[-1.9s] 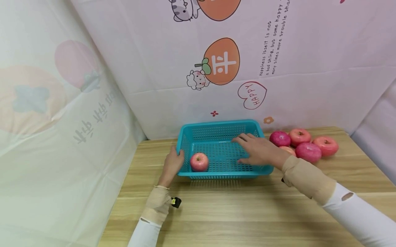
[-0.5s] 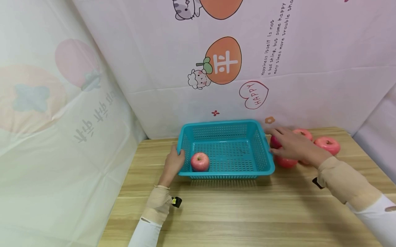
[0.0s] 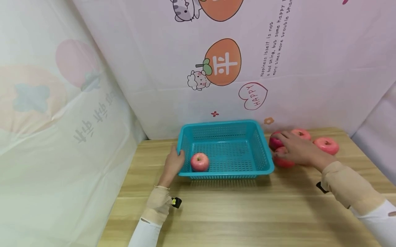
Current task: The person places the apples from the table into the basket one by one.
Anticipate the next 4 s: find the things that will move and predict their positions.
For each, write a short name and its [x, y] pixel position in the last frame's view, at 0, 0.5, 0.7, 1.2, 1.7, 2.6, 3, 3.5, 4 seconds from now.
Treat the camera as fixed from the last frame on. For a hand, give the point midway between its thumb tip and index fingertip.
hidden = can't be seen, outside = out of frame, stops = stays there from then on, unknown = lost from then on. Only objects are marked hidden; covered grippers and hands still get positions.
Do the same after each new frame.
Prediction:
right hand: [277, 145] [282, 151] [282, 153] [280, 154] stops

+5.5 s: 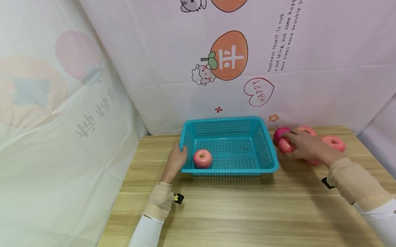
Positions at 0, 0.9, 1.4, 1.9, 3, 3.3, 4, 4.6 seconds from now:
light red apple: [287, 145] [283, 138] [282, 136] [280, 133] [275, 128] [272, 127] [267, 126] [259, 126]
right hand: [287, 145] [285, 138] [281, 136] [279, 134] [274, 129] [271, 128] [265, 127] [258, 127]

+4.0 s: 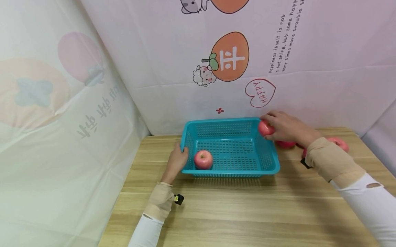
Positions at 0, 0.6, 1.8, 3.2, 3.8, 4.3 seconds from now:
light red apple: [268, 127] [261, 127] [244, 131] [228, 136] [222, 137] [218, 138]
right hand: [266, 128] [259, 128] [243, 132] [227, 137] [220, 139] [216, 139]

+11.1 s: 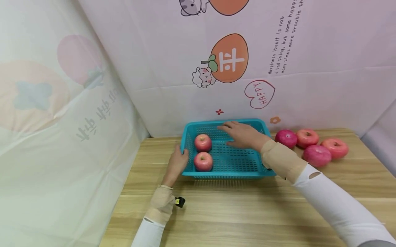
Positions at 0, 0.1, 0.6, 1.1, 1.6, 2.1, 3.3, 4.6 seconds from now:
right hand: [225, 137] [227, 137] [237, 134] [248, 131] [260, 127] [273, 127] [280, 132] [283, 137]

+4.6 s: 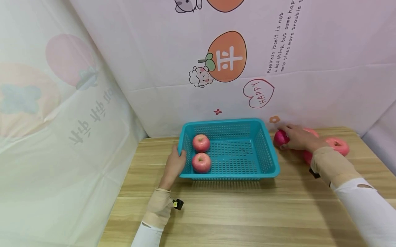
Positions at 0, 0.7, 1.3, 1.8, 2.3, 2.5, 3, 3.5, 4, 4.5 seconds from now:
dark magenta apple: [283, 139] [282, 138] [283, 137] [283, 134] [282, 132] [282, 132] [280, 129] [278, 127] [276, 125] [274, 123]
right hand: [283, 137] [282, 138] [283, 138] [283, 135] [284, 133] [283, 131] [280, 130] [278, 128] [276, 126] [274, 124]

